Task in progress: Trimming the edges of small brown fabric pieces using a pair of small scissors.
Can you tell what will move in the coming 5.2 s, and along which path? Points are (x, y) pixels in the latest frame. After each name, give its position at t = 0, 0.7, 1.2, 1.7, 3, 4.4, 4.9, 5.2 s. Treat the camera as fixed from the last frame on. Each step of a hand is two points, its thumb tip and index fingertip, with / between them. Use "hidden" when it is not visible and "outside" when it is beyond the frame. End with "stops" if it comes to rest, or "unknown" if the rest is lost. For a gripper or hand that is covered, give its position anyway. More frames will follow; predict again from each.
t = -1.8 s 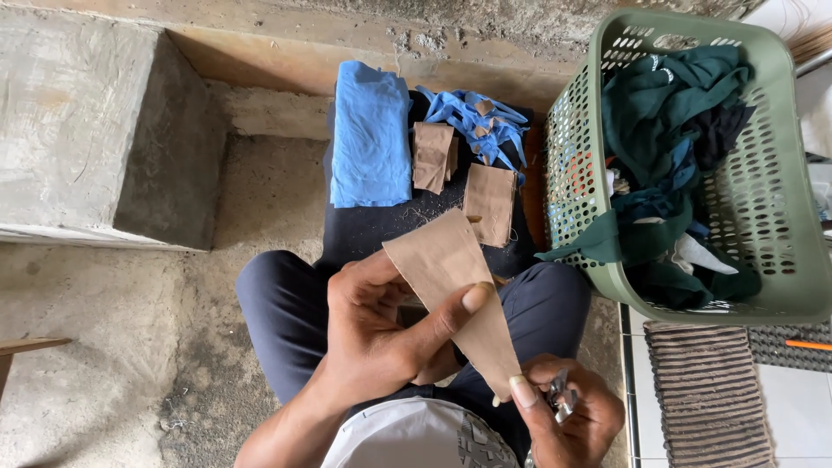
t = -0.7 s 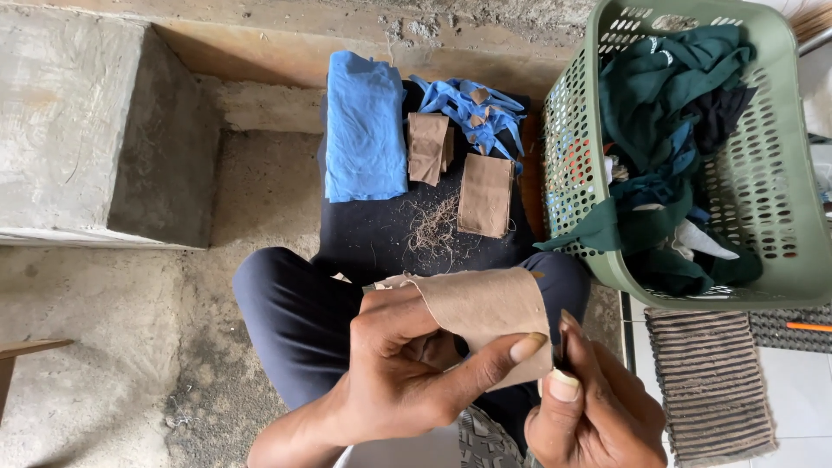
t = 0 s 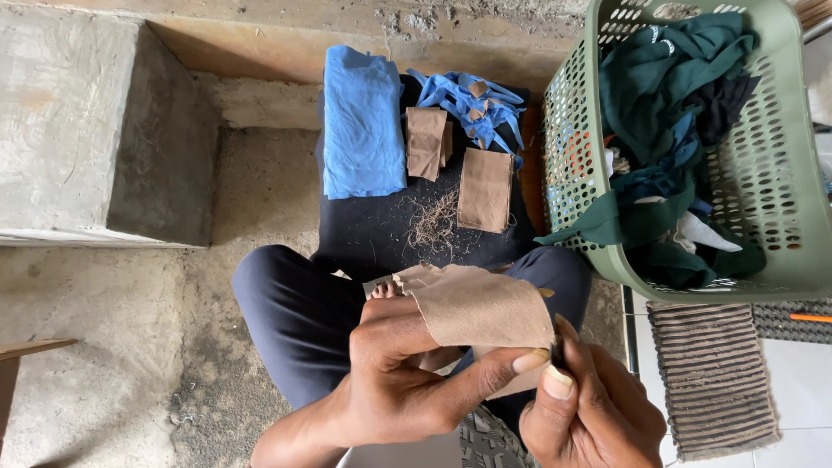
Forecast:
brown fabric piece: (484, 309) (483, 314) (482, 311) (483, 304) (492, 295) (506, 310) (506, 311) (502, 304)
small metal scissors (thread snips): (558, 354) (554, 349) (553, 346) (575, 365) (579, 353) (574, 348) (574, 342) (576, 342)
left hand: (520, 369)/(516, 338) (514, 359)/(516, 329) (513, 357)/(512, 327) (513, 349)/(509, 328) (515, 340)/(511, 299) (529, 353)/(521, 318) (532, 356)/(520, 318) (523, 348)/(517, 304)
right hand: (559, 364)/(562, 333) (555, 356)/(559, 328) (556, 352)/(554, 326) (536, 351)/(552, 315) (578, 371)/(578, 316) (583, 374)/(599, 385) (584, 367)/(592, 381) (573, 371)/(561, 327)

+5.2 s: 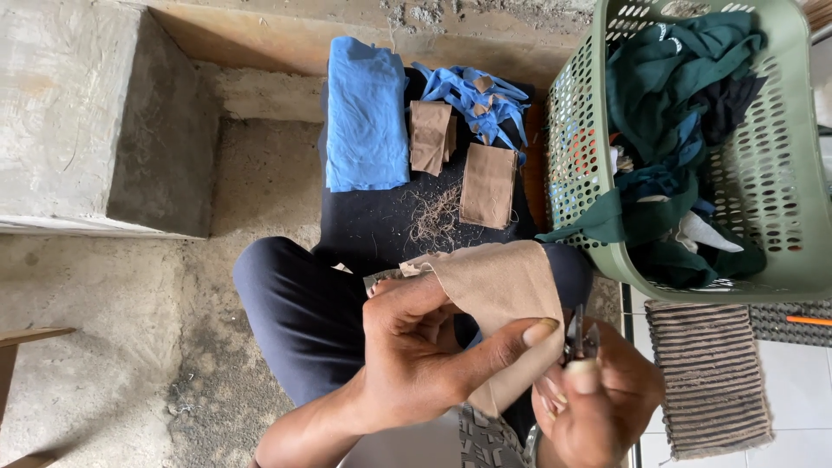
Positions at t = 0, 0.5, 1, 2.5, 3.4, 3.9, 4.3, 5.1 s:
brown fabric piece: (506, 302) (485, 287) (469, 274) (449, 255) (450, 233) (450, 235) (448, 218) (501, 286)
small metal scissors (thread snips): (578, 341) (575, 364) (553, 377) (494, 361) (476, 348) (474, 343) (472, 339) (591, 335)
left hand: (527, 346)/(521, 302) (509, 318)/(505, 281) (497, 303)/(492, 269) (470, 241)/(481, 228) (479, 244)/(482, 248) (474, 235)/(479, 240) (477, 232)/(487, 238) (534, 312)/(533, 294)
right hand: (575, 370)/(563, 326) (536, 357)/(545, 354) (518, 366)/(525, 366) (472, 354)/(469, 358) (460, 343)/(460, 346) (457, 340)/(456, 342) (457, 336)/(455, 337) (608, 355)/(581, 299)

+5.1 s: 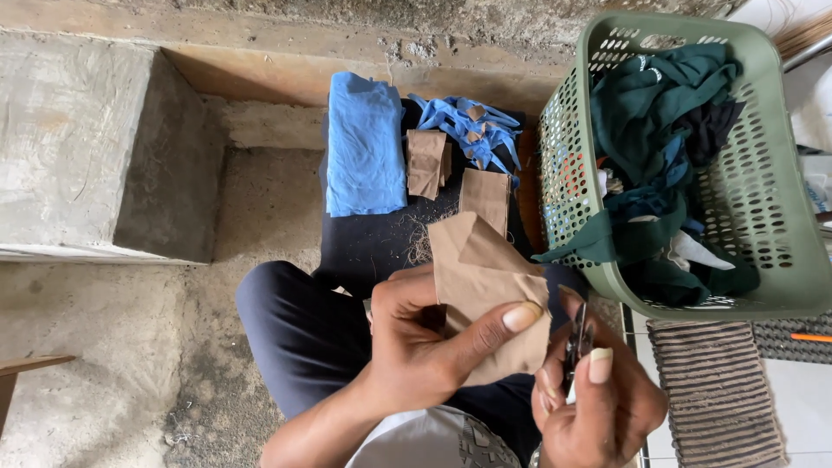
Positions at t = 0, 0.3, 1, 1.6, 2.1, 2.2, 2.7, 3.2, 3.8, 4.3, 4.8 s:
brown fabric piece: (489, 294) (501, 300) (507, 305) (508, 304) (510, 296) (517, 298) (510, 293) (502, 286) (495, 304) (483, 300) (478, 298)
small metal scissors (thread snips): (577, 341) (573, 353) (576, 352) (577, 376) (608, 310) (610, 306) (618, 287) (599, 287) (598, 285) (564, 322) (572, 342)
left hand: (520, 317)/(519, 300) (534, 332)/(521, 322) (537, 329)/(525, 317) (539, 331)/(529, 318) (532, 341)/(527, 328) (528, 339)/(524, 329) (525, 346)/(522, 333) (507, 312)/(439, 225) (509, 325)/(521, 276) (506, 328)/(505, 284) (504, 329)/(498, 275)
right hand: (593, 358)/(567, 307) (579, 373)/(561, 366) (560, 350)/(589, 356) (576, 365)/(591, 359) (543, 304)/(562, 285) (568, 291)/(568, 288) (575, 282)/(569, 294) (558, 284)/(548, 291) (560, 285)/(560, 320) (523, 334)/(533, 328) (607, 354)/(556, 295)

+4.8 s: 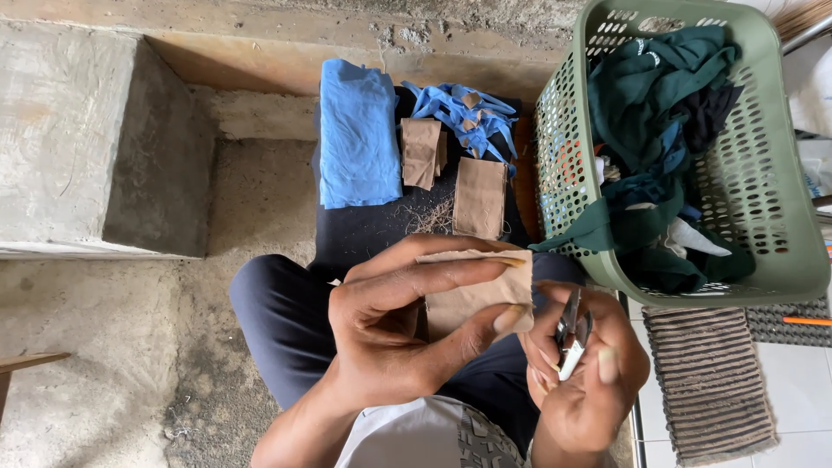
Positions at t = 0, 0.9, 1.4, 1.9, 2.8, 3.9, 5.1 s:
brown fabric piece: (477, 294) (496, 305) (495, 303) stops
left hand: (504, 324)/(497, 270) (521, 336)/(510, 270) stops
right hand: (608, 347)/(556, 288) (571, 361)/(558, 362) (568, 357)/(578, 364) (568, 355)/(581, 366) (573, 352)/(555, 378) (573, 357)/(560, 358) (569, 351)/(559, 367)

